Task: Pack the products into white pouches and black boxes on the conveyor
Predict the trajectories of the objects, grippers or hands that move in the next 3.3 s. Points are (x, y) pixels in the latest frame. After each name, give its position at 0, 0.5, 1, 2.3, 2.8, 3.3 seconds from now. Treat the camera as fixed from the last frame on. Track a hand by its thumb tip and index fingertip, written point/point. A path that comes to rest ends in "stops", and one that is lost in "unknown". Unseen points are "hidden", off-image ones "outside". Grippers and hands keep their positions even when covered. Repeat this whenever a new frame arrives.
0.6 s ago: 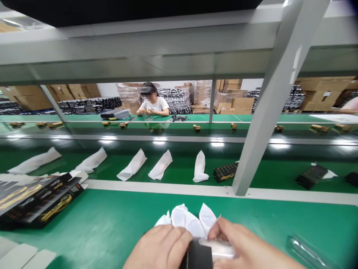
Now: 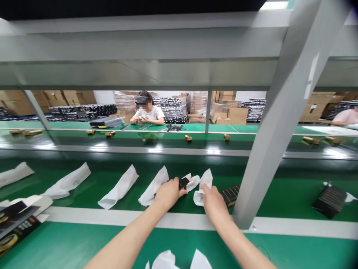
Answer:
black product box: (182, 184) (203, 215) stops
product in white pouch: (192, 182) (223, 202) stops
product in white pouch: (204, 187) (172, 239) outside outside outside outside
black product box: hidden hidden hidden outside (32, 245) outside
left hand: (185, 188)/(182, 183) (175, 210)/(180, 210) (194, 267)/(195, 250) outside (44, 235)/(40, 223) outside/(144, 241)
right hand: (200, 196)/(202, 192) outside outside unknown

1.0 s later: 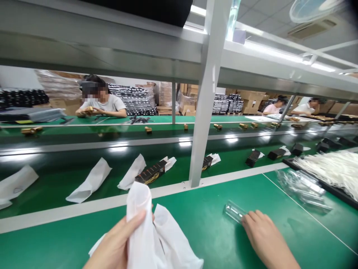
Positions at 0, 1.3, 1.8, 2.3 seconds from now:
product in white pouch: (140, 226) (139, 225) (145, 217) (150, 209)
clear plastic cover: (236, 214) (151, 239) (158, 224) (165, 212)
black product box: hidden outside outside (81, 234)
left hand: (147, 211)/(150, 206) (151, 248)/(155, 215) outside (102, 245)/(103, 213)

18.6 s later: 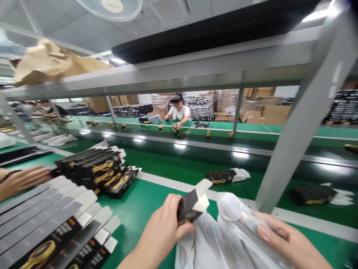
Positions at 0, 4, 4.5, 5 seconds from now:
black product box: (190, 206) (208, 180) stops
product in white pouch: (242, 222) (228, 177) stops
black product box: hidden (156, 224) (156, 224) (173, 218)
product in white pouch: hidden outside outside (229, 235)
clear plastic cover: hidden outside outside (245, 244)
left hand: (190, 225)/(183, 205) outside unknown

